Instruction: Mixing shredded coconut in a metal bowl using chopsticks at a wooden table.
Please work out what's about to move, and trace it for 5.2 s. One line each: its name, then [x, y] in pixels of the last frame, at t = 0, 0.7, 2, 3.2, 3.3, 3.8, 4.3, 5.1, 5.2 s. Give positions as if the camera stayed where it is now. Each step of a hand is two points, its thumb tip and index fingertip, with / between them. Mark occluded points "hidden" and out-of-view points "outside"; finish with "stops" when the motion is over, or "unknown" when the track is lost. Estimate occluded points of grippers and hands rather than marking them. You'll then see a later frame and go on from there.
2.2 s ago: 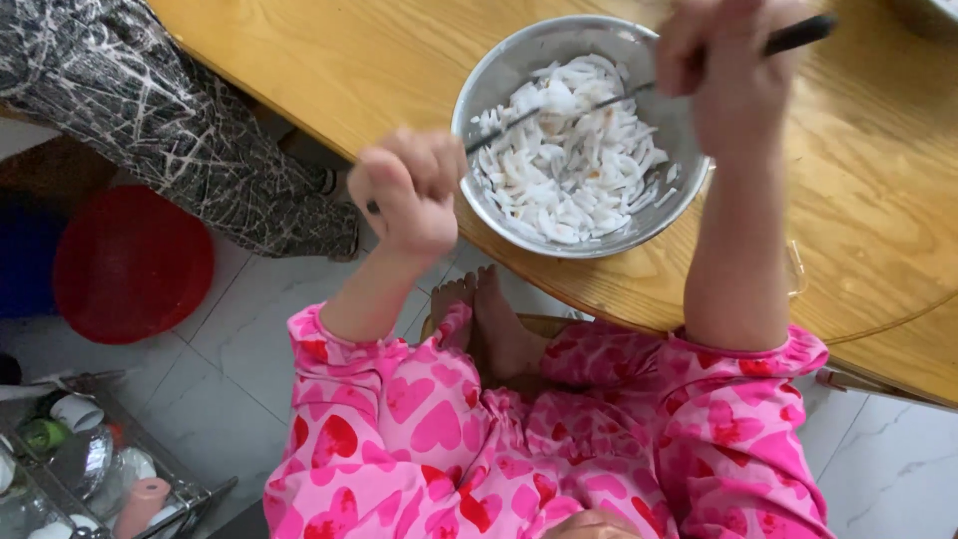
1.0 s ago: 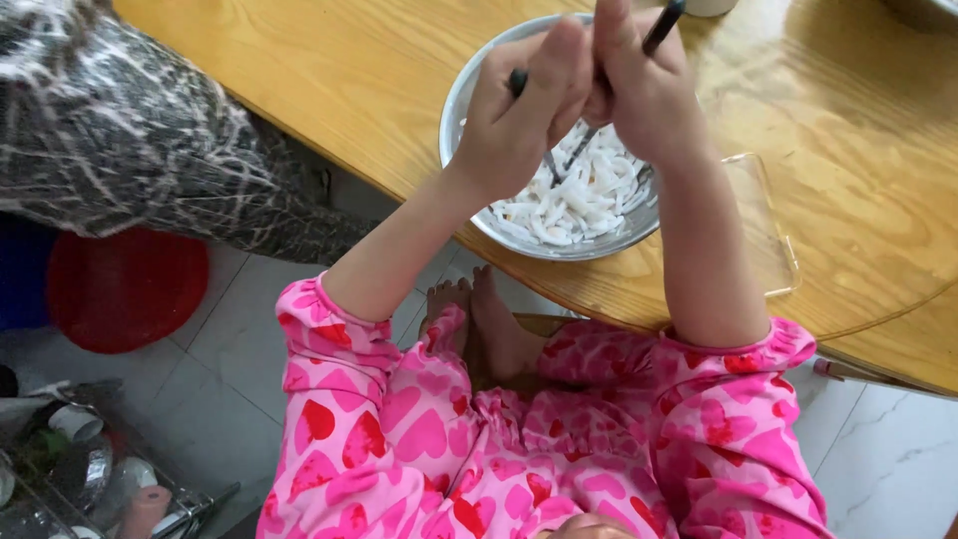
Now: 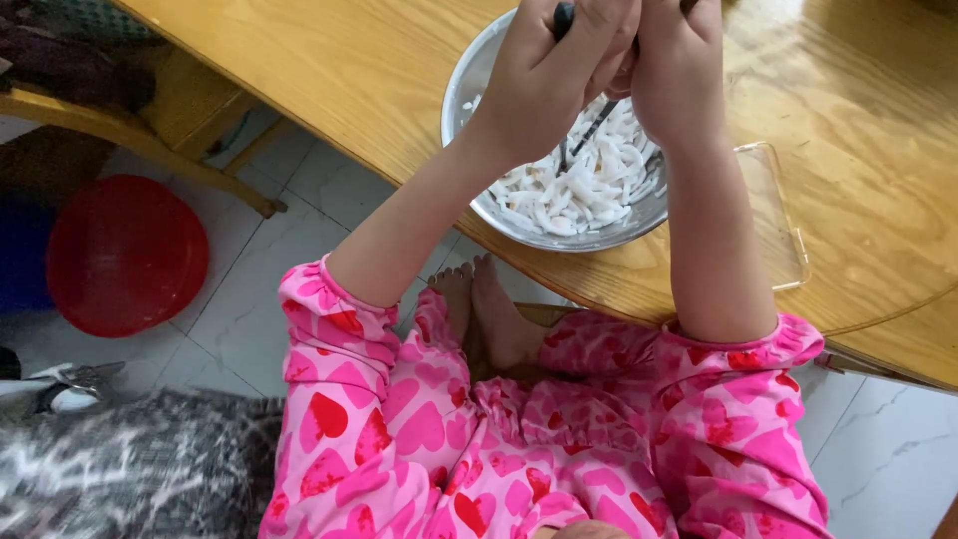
black chopstick: [564, 99] [558, 104] [555, 106] [500, 140] [508, 135] [558, 129] [549, 117] stops
black chopstick: [621, 90] [619, 89] [617, 92] [645, 89] [636, 92] [634, 61] [623, 57] stops
left hand: outside/[589, 64] outside/[596, 70] outside/[586, 74] [531, 54]/[524, 142] [537, 50]/[528, 135] [595, 21]/[567, 129] [586, 16]/[558, 125] [584, 24]/[560, 103] [582, 23]/[559, 105]
right hand: outside/[659, 43] outside/[655, 38] outside/[658, 37] outside/[642, 95] outside/[634, 97] outside/[598, 88] outside/[592, 81] outside/[628, 65] outside/[631, 63]

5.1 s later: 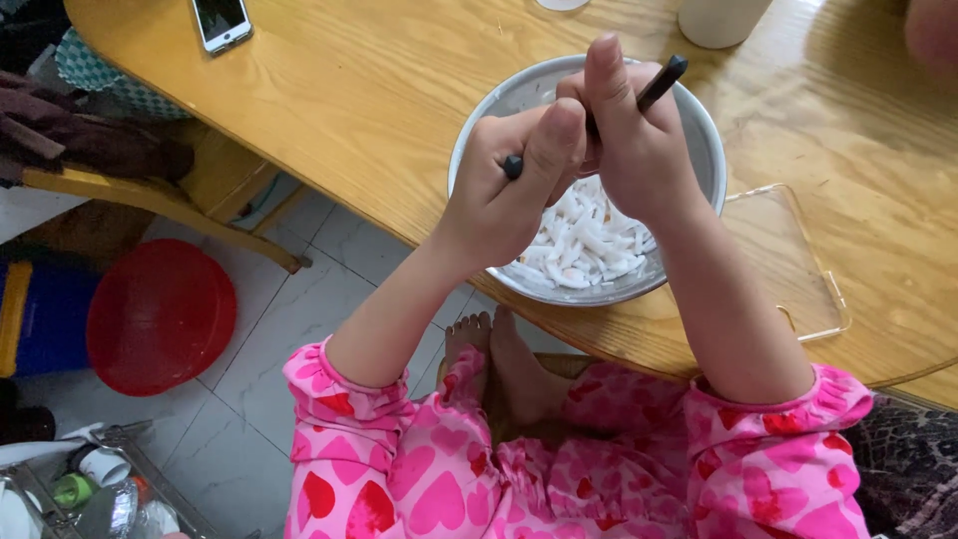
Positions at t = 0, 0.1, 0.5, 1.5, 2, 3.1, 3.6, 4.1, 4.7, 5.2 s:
black chopstick: [534, 198] [533, 195] [504, 196] [501, 192] [410, 147] [516, 225] [437, 192] [450, 190] [391, 175] [427, 167]
black chopstick: [611, 141] [611, 141] [634, 136] [747, 74] [706, 62] [624, 126] [669, 119] [670, 102] [714, 64] [675, 90]
shredded white coconut: [584, 225] [584, 225] [580, 207] [574, 194] [571, 195] [573, 203] [573, 200] [573, 199] [575, 195] [576, 205]
left hand: [561, 117]/[550, 182] [559, 117]/[549, 183] [513, 136]/[510, 202] [452, 222]/[476, 246] [272, 93]/[336, 137] [483, 267]/[501, 282] [366, 151]/[411, 200] [321, 124]/[369, 167] [244, 174]/[319, 191] [307, 110]/[354, 153]
right hand: [600, 39]/[617, 139] [599, 37]/[620, 137] [663, 20]/[626, 143] outside/[758, 60] outside/[696, 46] [628, 34]/[602, 148] [651, 6]/[625, 123] outside/[661, 86] outside/[682, 66] outside/[657, 88]

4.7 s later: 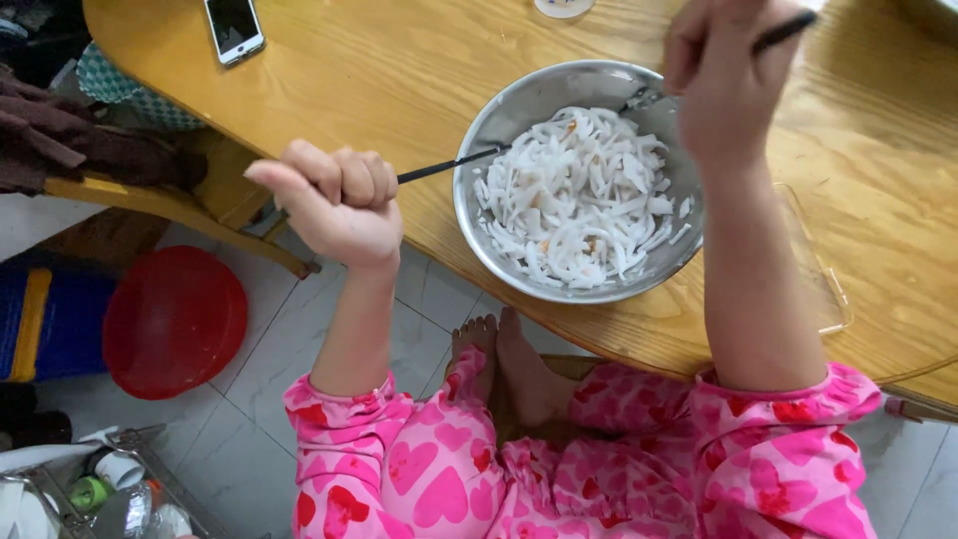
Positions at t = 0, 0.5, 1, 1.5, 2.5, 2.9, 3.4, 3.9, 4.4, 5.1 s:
black chopstick: [398, 180] [432, 173] [426, 235] [486, 290] [409, 184] [419, 225] [438, 180] [377, 204] [463, 283] [704, 288]
black chopstick: [707, 70] [668, 96] [705, 157] [633, 196] [684, 109] [649, 136] [701, 100] [731, 90] [780, 112] [792, 117]
shredded white coconut: [576, 198] [578, 208] [565, 205] [560, 212] [577, 197] stops
left hand: [260, 180]/[330, 195] [318, 119]/[363, 159] [271, 206]/[343, 245] [410, 326]/[435, 346] [312, 144]/[368, 196] [294, 149]/[342, 200] [286, 149]/[346, 182] [242, 178]/[310, 212] [464, 292]/[473, 280] [837, 344]/[845, 329]
right hand: outside/[677, 73] outside/[652, 94] [758, 43]/[715, 188] [595, 122]/[622, 220] outside/[659, 126] outside/[629, 122] outside/[693, 72] outside/[725, 78] outside/[738, 132] outside/[775, 111]

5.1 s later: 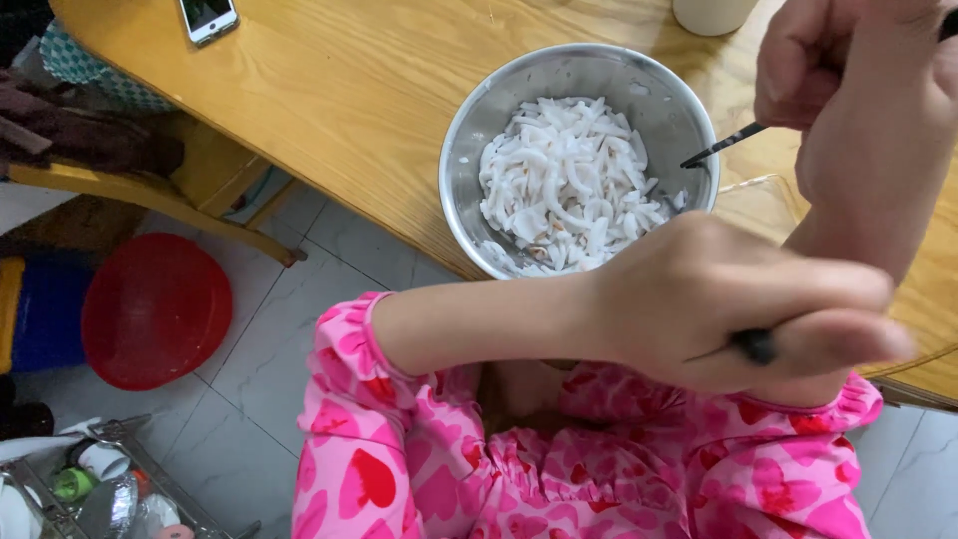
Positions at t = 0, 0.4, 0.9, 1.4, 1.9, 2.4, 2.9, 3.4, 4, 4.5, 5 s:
black chopstick: [707, 284] [746, 271] [761, 325] [664, 346] [492, 309] [359, 219] [430, 151] [404, 257] [478, 258] [389, 204] [432, 147]
black chopstick: [801, 102] [801, 92] [810, 84] [796, 98] [755, 125] [729, 61] [703, 49] [711, 118] [619, 124] [731, 58] [663, 63]
shredded white coconut: [569, 183] [569, 183] [562, 185] [550, 194] [541, 186] [556, 182] [563, 187] [553, 192] [559, 189] [557, 183] [564, 189]
left hand: [849, 347]/[855, 330] [947, 412]/[926, 393] outside/[895, 421] [817, 501]/[816, 497] [542, 334]/[517, 351] [231, 227]/[330, 254] [318, 82]/[367, 129] [242, 244]/[331, 280] [441, 292]/[470, 307] [276, 235]/[357, 248] [322, 94]/[367, 138]
right hand: outside/[782, 95] outside/[820, 60] outside/[803, 54] outside/[819, 56] outside/[779, 77] outside outside/[711, 26] outside/[729, 110] [593, 19]/[593, 140] outside/[727, 45] outside/[665, 43]

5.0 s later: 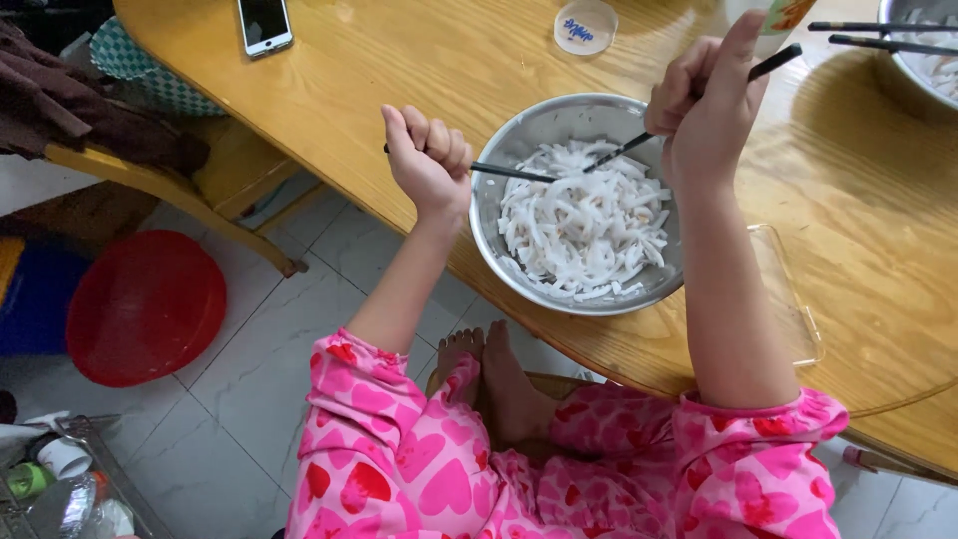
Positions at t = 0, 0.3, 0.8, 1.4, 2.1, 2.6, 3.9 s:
black chopstick: [473, 166] [484, 198] [520, 301] [539, 228] [417, 189] [458, 206] [474, 184]
black chopstick: [686, 114] [679, 141] [702, 199] [650, 143] [707, 129] [694, 127] [710, 122]
left hand: [385, 110]/[417, 152] [399, 142]/[434, 188] [477, 319]/[476, 348] [525, 264]/[518, 287] [322, 107]/[356, 161] [379, 146]/[404, 186] [395, 115]/[425, 167]
right hand: [759, 22]/[687, 98] [721, 36]/[659, 144] [734, 95]/[675, 218] [664, 62]/[626, 156] [731, 5]/[686, 119] [744, 13]/[695, 101] [776, 15]/[715, 103]

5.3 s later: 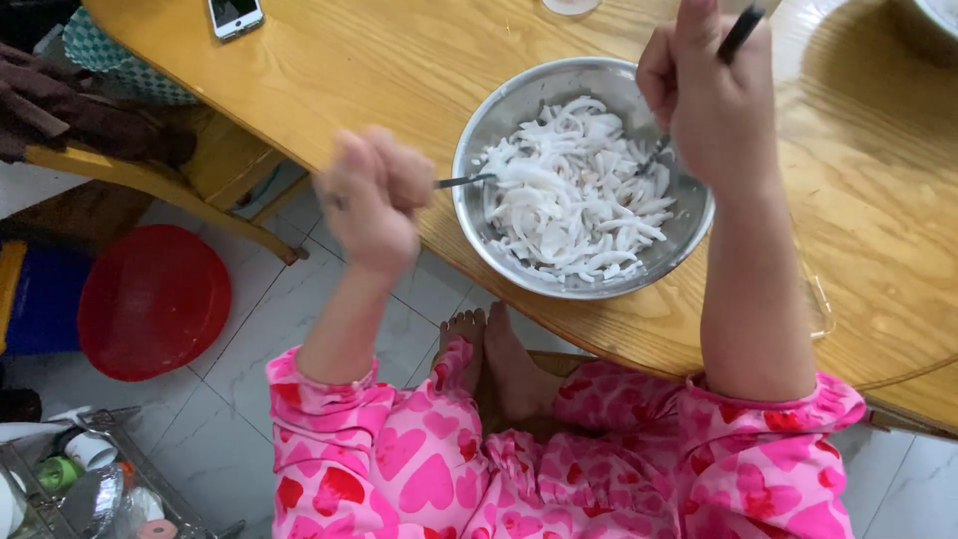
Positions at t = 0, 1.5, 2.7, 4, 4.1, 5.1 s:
black chopstick: [422, 187] [443, 158] [599, 122] [490, 193] [477, 171] [381, 123]
black chopstick: [690, 100] [692, 76] [679, 131] [676, 206] [692, 165] [738, 163]
shredded white coconut: [573, 190] [577, 200] [572, 217] [553, 234] [555, 227] [548, 225]
left hand: [350, 156]/[388, 204] [338, 100]/[375, 141] outside/[645, 65] [511, 155]/[503, 203] [489, 128]/[488, 185] [378, 16]/[398, 108]
right hand: outside/[651, 107] outside/[717, 44] outside/[656, 96] [667, 165]/[658, 211] [695, 118]/[671, 162] [730, 108]/[708, 172]

